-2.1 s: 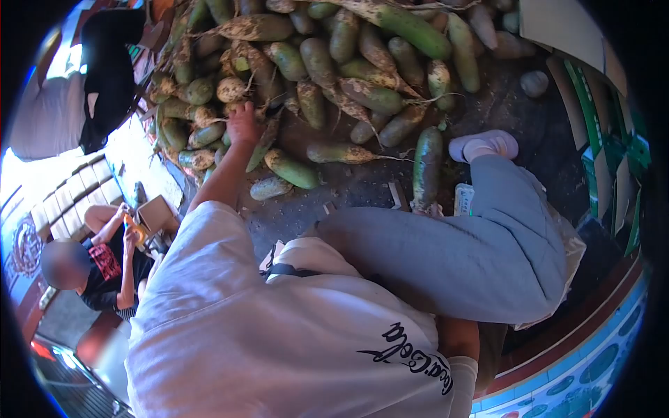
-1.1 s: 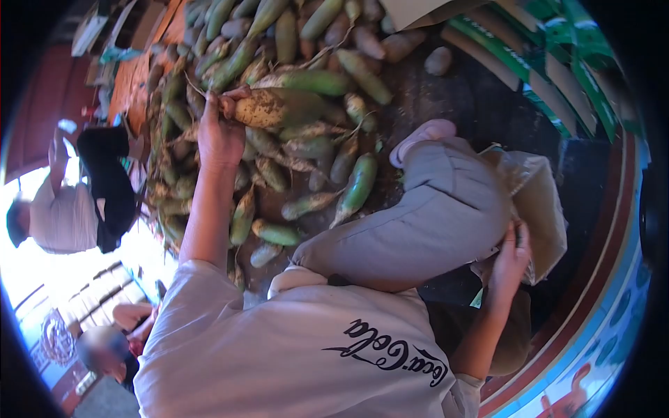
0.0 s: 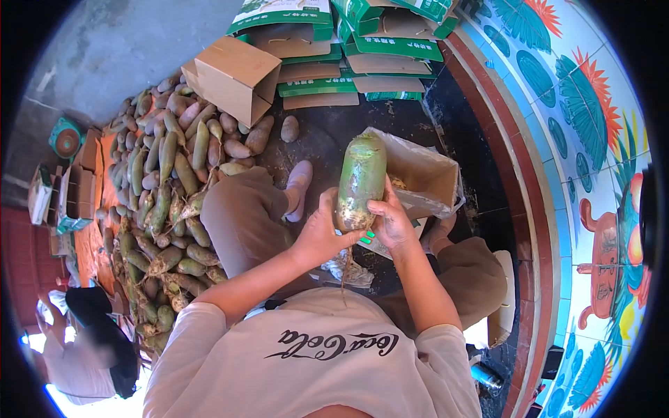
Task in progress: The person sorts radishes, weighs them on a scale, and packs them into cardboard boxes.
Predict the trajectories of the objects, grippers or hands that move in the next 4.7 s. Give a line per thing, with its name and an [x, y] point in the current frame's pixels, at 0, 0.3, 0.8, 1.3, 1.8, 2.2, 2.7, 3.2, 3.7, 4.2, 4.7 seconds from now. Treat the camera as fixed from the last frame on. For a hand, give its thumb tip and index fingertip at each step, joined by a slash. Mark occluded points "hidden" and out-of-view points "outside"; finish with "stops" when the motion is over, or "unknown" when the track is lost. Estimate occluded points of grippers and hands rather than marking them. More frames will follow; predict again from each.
green radish with a thin root: [361, 183] [369, 187] [511, 369] [427, 374] [450, 363] [452, 364] hidden hidden hidden hidden hidden
green and white radish with a long curled root: [180, 303] [180, 303] [180, 303] [180, 303] [180, 303] [180, 303] [180, 303] [180, 303] [180, 303] [188, 311] [229, 280]
left hand: [361, 233]/[339, 189] [355, 239]/[345, 197] [296, 132]/[299, 115] [236, 131]/[237, 125] [178, 181]/[180, 181] [182, 221]/[184, 222] [203, 292]/[199, 292] [199, 321]/[185, 322] [183, 291]/[181, 293] [187, 295]/[186, 300] [153, 276]/[142, 266]
right hand: [370, 206]/[371, 165] [376, 216]/[377, 168] [512, 382]/[516, 360] [433, 374]/[432, 368] [442, 352]/[445, 361] [446, 349]/[451, 351] [550, 312]/[539, 310] [457, 215]/[449, 216] [435, 214]/[433, 217] [435, 208]/[432, 211] [439, 211]/[439, 213]

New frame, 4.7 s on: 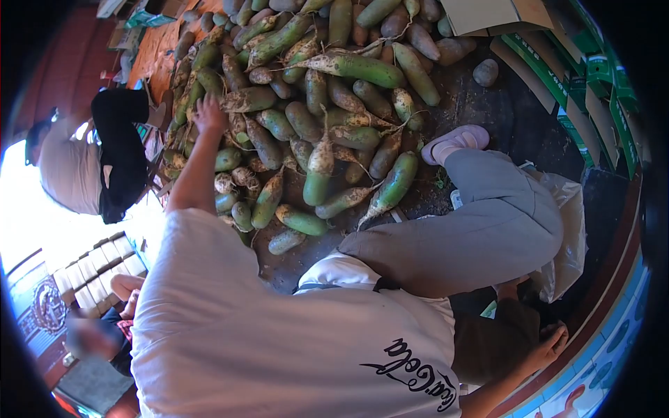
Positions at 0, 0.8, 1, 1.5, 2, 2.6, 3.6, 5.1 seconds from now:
thick muddy green radish: [249, 99] [281, 81] outside [529, 225] [509, 252] [491, 173] [493, 168] [492, 206]
dirty white cloth: [445, 258] [445, 258] [445, 258] [445, 258] [445, 258] [434, 236] [509, 211] [543, 203]
left hand: [220, 112]/[213, 93] [250, 59]/[256, 72] outside [535, 227]/[516, 219] [529, 273]/[522, 239] [526, 195]/[509, 170] [530, 182]/[516, 159] [530, 218]/[522, 179]
right hand: [563, 327]/[558, 322] [565, 297]/[563, 291] [571, 276]/[567, 267] [569, 275]/[561, 241] [542, 279]/[559, 252] [425, 246]/[431, 237] [512, 203]/[523, 197] [544, 205]/[545, 189]

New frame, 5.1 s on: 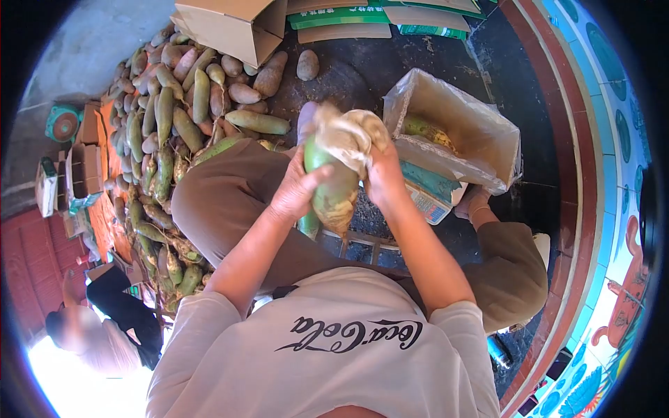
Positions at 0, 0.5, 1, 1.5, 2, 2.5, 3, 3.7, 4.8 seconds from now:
thick muddy green radish: [332, 178] [300, 146] [333, 147] [335, 157] [323, 149] [323, 155] [345, 160] [358, 181] [412, 140]
dirty white cloth: [350, 136] [358, 214] [383, 174] [368, 161] [366, 200] [361, 215] hidden hidden hidden
left hand: [330, 167]/[328, 136] [275, 121]/[299, 111] [316, 144]/[323, 116] [336, 157]/[330, 125] [307, 132]/[312, 111] [304, 129]/[317, 115] [302, 123]/[326, 121] [356, 173]/[367, 131] [411, 162]/[418, 151]
right hand: [358, 135]/[356, 120] [366, 226]/[375, 195] [369, 206]/[386, 168] [366, 143]/[377, 127] [371, 180]/[365, 173] [366, 201]/[369, 184] [365, 203]/[380, 162] [390, 217]/[381, 163] [423, 151]/[414, 130]

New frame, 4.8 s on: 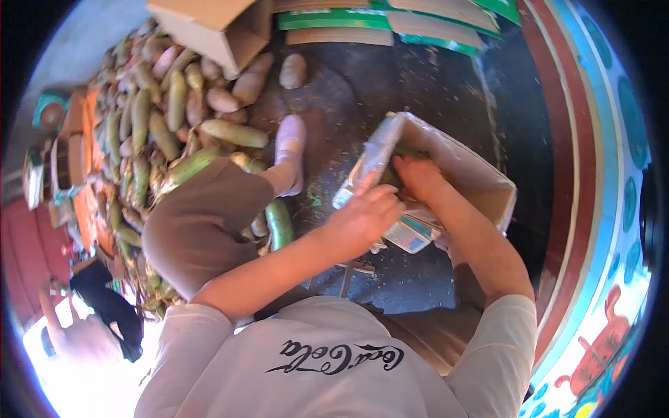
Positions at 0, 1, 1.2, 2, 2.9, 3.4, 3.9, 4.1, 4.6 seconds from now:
thick muddy green radish: [397, 172] hidden hidden hidden [406, 187] stops
green and white radish with a long curled root: hidden [225, 256] [225, 256] [205, 257] [185, 175] [290, 229] [270, 238] [286, 244] [286, 272]
dirty white cloth: hidden hidden hidden hidden [338, 233] [307, 221] [314, 202] [306, 203] [261, 216]
left hand: [385, 224]/[395, 213] [192, 284]/[192, 287] [216, 294]/[201, 290] [205, 269]/[214, 258] [172, 216]/[180, 173] [309, 254]/[301, 228] [276, 269]/[288, 230] [295, 275]/[298, 234] [256, 300]/[316, 274]
right hand: [406, 190]/[400, 166] [436, 194]/[442, 187] [418, 210]/[427, 201] [397, 226]/[400, 219] [345, 239]/[348, 221] [288, 242]/[306, 208] [307, 199]/[295, 189] [294, 201]/[289, 194] [317, 231]/[284, 213]

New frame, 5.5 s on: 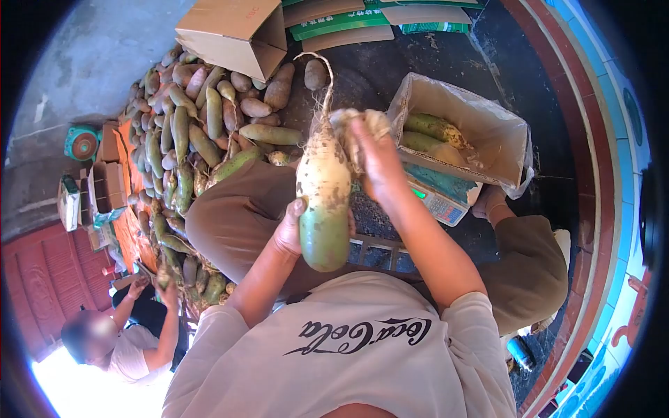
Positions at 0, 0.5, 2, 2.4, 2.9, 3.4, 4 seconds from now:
green and white radish with a long curled root: [324, 201] [317, 187] [463, 229] [483, 132] [427, 124] [438, 131] [438, 131]
dirty white cloth: [361, 136] [371, 153] hidden [396, 229] [396, 229] [396, 229] hidden
left hand: [297, 200]/[348, 193] [294, 192]/[337, 178] [445, 244]/[449, 197] [424, 177]/[429, 156] [420, 167]/[429, 156] [227, 102]/[225, 84] [257, 246]/[254, 250]
right hand: [353, 122]/[345, 120] [356, 154]/[351, 141] [478, 249]/[479, 207] [506, 163]/[513, 127] [439, 139]/[439, 110] [446, 127]/[442, 103] [452, 153]/[455, 146]

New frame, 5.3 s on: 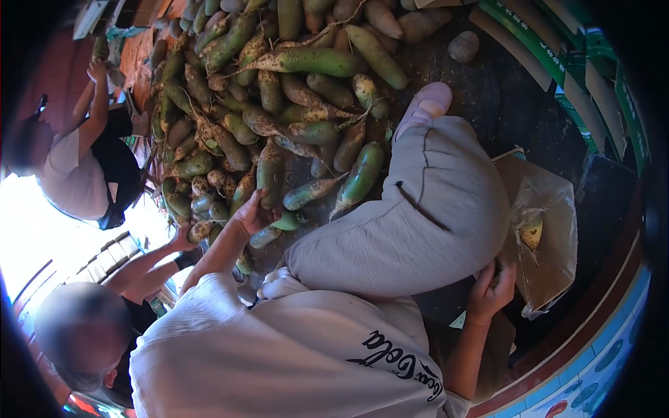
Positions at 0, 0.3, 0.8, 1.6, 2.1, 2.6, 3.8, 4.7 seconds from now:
dull green muddy radish: [270, 178] [277, 138] [289, 125] [353, 74] [412, 39] [454, 23] [372, 54] [389, 50]
dirty white cloth: hidden hidden hidden hidden hidden hidden [577, 109] [462, 5]
left hand: [265, 188]/[277, 191] [278, 161]/[282, 159] [304, 129]/[278, 113] [302, 75]/[317, 51] [386, 17]/[378, 17] [425, 23]/[440, 31] [374, 85]/[361, 56] [386, 85]/[379, 59]
right hand: [496, 261]/[499, 254] [505, 265]/[508, 259] [499, 270]/[503, 265] [535, 157]/[548, 118] [438, 89]/[461, 37] [488, 44]/[463, 47] [564, 174]/[569, 147] [457, 1]/outside

